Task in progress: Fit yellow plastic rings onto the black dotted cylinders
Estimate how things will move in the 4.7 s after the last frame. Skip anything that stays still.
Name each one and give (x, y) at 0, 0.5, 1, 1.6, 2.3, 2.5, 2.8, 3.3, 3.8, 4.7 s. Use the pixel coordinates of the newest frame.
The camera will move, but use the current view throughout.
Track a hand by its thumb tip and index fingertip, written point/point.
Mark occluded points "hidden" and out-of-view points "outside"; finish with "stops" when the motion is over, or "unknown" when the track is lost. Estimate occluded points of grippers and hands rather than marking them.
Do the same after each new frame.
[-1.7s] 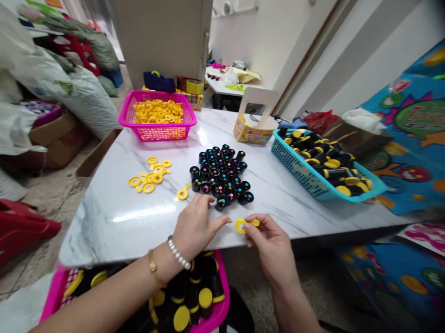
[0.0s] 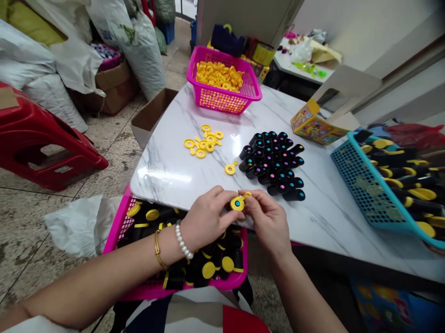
yellow plastic ring with tab: (237, 203) (232, 201) (172, 227) hidden hidden hidden hidden hidden hidden hidden
black dotted cylinder: (231, 204) (225, 202) (162, 237) hidden hidden hidden hidden hidden hidden hidden
yellow plastic ring with tab: (229, 169) (229, 169) (229, 169) (235, 197) (237, 200) (246, 206) (228, 192) (229, 192) (229, 189) (229, 195)
black dotted cylinder: hidden hidden (244, 166) (244, 166) (239, 169) (224, 188) (220, 191) (220, 192) (221, 189) (221, 199)
left hand: (243, 212)/(242, 198) (240, 210)/(237, 207) (176, 236)/(171, 222) (181, 215)/(173, 206) (241, 174)/(239, 167) (226, 193)/(227, 185) (225, 196)/(229, 191) (225, 196)/(223, 196) (231, 187)/(227, 195) (226, 204)/(230, 191)
right hand: (248, 195)/(242, 194) (233, 199)/(241, 196) (225, 209)/(222, 210) (235, 206)/(236, 201) (242, 202)/(240, 200) (244, 208)/(248, 209) (229, 184)/(236, 185) (226, 180)/(233, 184) (227, 181)/(232, 184) (229, 188)/(234, 190)

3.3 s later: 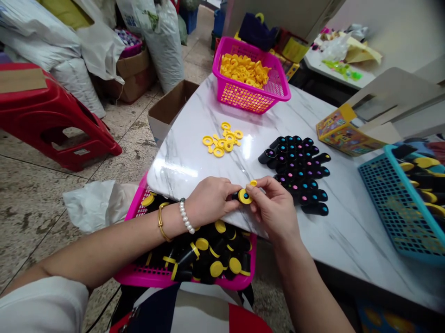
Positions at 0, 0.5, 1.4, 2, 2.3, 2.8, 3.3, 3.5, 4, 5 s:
yellow plastic ring with tab: (245, 196) (247, 194) (246, 203) (248, 197) (241, 220) hidden hidden hidden hidden hidden
black dotted cylinder: (236, 195) (239, 193) (238, 203) (240, 198) (231, 220) hidden hidden hidden hidden hidden
yellow plastic ring with tab: (218, 152) (218, 152) (218, 152) (218, 152) (218, 152) (218, 152) (252, 189) (267, 206) (272, 223) (242, 200)
black dotted cylinder: hidden hidden hidden hidden hidden hidden (288, 181) (288, 181) (282, 179) (233, 200)
left hand: (242, 201)/(240, 200) (251, 192)/(246, 201) (243, 210)/(249, 196) (251, 207)/(245, 200) (236, 229)/(229, 218) (223, 174)/(214, 163) (246, 187)/(242, 190) (269, 198)/(263, 206) (279, 188)/(276, 176) (245, 209)/(242, 199)
right hand: (247, 184)/(252, 190) (248, 186)/(252, 190) (250, 194)/(253, 196) (246, 197)/(251, 193) (251, 209)/(248, 198) (249, 208)/(245, 205) (266, 196)/(263, 191) (273, 206)/(268, 202) (277, 224)/(282, 207) (246, 197)/(241, 186)

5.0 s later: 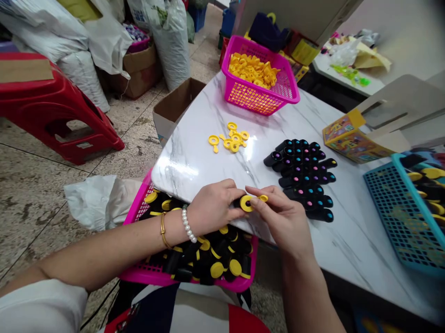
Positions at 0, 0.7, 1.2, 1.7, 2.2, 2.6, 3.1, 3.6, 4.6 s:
yellow plastic ring with tab: (247, 203) (248, 203) (249, 202) (246, 214) (212, 227) hidden hidden hidden hidden
black dotted cylinder: (238, 202) (241, 202) (240, 203) (238, 216) hidden hidden hidden hidden hidden
yellow plastic ring with tab: (213, 141) (213, 141) (213, 141) (213, 141) (213, 141) (215, 157) (235, 198) (249, 219) (250, 200)
black dotted cylinder: (270, 160) (270, 160) (270, 160) (270, 160) (270, 160) (270, 160) (270, 160) (264, 163) (240, 196)
left hand: (249, 211)/(246, 201) (252, 205)/(248, 207) (253, 213)/(251, 199) (243, 224)/(244, 212) (223, 230)/(210, 201) (218, 171)/(216, 166) (241, 181)/(244, 178) (267, 171)/(265, 162) (244, 205)/(250, 194)
right hand: (252, 200)/(246, 189) (250, 196)/(242, 188) (264, 198)/(254, 197) (255, 203)/(254, 188) (257, 206)/(250, 199) (254, 208)/(249, 200) (228, 230)/(234, 201) (255, 237)/(251, 220) (253, 203)/(253, 191)

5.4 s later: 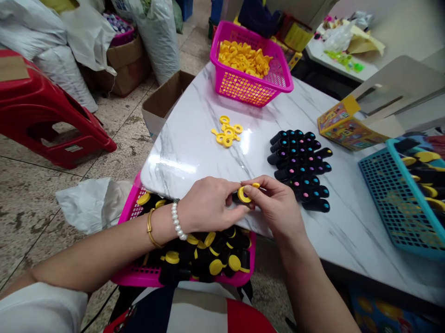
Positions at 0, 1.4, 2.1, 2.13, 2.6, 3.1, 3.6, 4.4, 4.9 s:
yellow plastic ring with tab: (245, 194) (242, 202) (211, 236) (211, 236) hidden hidden hidden hidden hidden
black dotted cylinder: (237, 196) (236, 200) (198, 231) (197, 231) hidden hidden hidden hidden hidden
yellow plastic ring with tab: (227, 142) (227, 142) (227, 142) (227, 142) (228, 132) (274, 188) (271, 221) (246, 198) (244, 192)
black dotted cylinder: hidden hidden hidden hidden (282, 156) (282, 156) (281, 155) (237, 196) (236, 195)
left hand: (247, 203)/(245, 196) (243, 205)/(236, 202) (213, 235)/(209, 228) (207, 244)/(204, 235) (236, 140)/(227, 133) (275, 186)/(272, 181) (277, 163)/(274, 154) (241, 204)/(247, 196) (250, 202)/(249, 203)
right hand: (244, 187)/(243, 185) (242, 191)/(243, 194) (250, 226)/(247, 195) (251, 227)/(247, 197) (257, 220)/(249, 204) (286, 196)/(277, 188) (278, 220)/(276, 216) (248, 188)/(251, 191) (247, 188)/(249, 191)

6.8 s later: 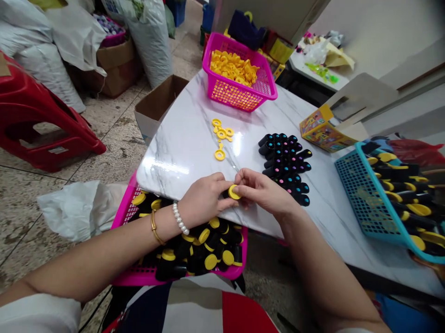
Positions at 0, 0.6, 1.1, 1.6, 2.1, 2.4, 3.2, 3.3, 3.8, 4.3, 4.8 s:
yellow plastic ring with tab: (235, 191) (204, 231) (206, 228) hidden hidden hidden hidden hidden hidden hidden hidden
black dotted cylinder: (227, 193) (200, 236) hidden hidden hidden hidden hidden hidden hidden hidden hidden
yellow plastic ring with tab: (220, 154) (220, 154) (219, 156) (266, 210) (268, 217) (269, 215) (240, 190) stops
black dotted cylinder: hidden hidden hidden (284, 174) (277, 172) (265, 177) (234, 189) (234, 187) (238, 190) (236, 193) (235, 192)
left hand: (237, 203)/(236, 194) (201, 248)/(210, 227) (230, 167)/(219, 152) (276, 206)/(264, 217) (272, 173)/(275, 170) (255, 181)/(257, 182) (240, 198)/(237, 191) (241, 198)/(239, 192) (246, 189)/(244, 194) (246, 201)/(247, 198) (246, 201)/(235, 191)
right hand: (233, 190)/(236, 186) (207, 237)/(202, 226) (215, 237)/(209, 222) (276, 209)/(268, 206) (283, 218)/(275, 215) (282, 216)/(273, 214) (244, 180)/(244, 183) (244, 181)/(244, 183) (246, 181)/(248, 180) (247, 184)/(244, 185) (242, 185)/(241, 188)

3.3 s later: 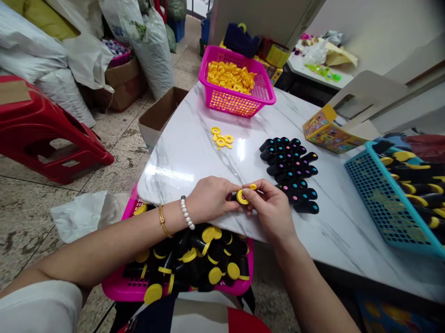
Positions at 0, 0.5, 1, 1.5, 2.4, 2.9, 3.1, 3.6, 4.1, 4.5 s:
yellow plastic ring with tab: (220, 142) (220, 142) (220, 142) (220, 142) (220, 142) (222, 142) (243, 172) (251, 208) (246, 220) (262, 243)
yellow plastic ring with tab: (229, 139) (229, 139) (229, 139) (229, 139) (229, 139) (231, 140) (251, 167) (278, 206) stops
yellow plastic ring with tab: (216, 130) (216, 130) (216, 130) (216, 130) (216, 130) (227, 152) (232, 161) (246, 187) (242, 177) (239, 178)
left hand: (243, 207)/(241, 200) (248, 197)/(245, 202) (248, 210)/(249, 207) (249, 210)/(237, 199) (248, 211)/(245, 206) (233, 147)/(231, 130) (243, 175)/(251, 162) (241, 200)/(244, 197) (252, 193)/(253, 188) (288, 198)/(283, 184)
right hand: (245, 189)/(245, 191) (247, 190)/(250, 187) (248, 192)/(245, 193) (242, 193)/(242, 196) (243, 247)/(240, 237) (256, 240)/(251, 236) (257, 245)/(252, 238) (273, 264)/(271, 254) (248, 239)/(251, 222) (267, 252)/(267, 248)

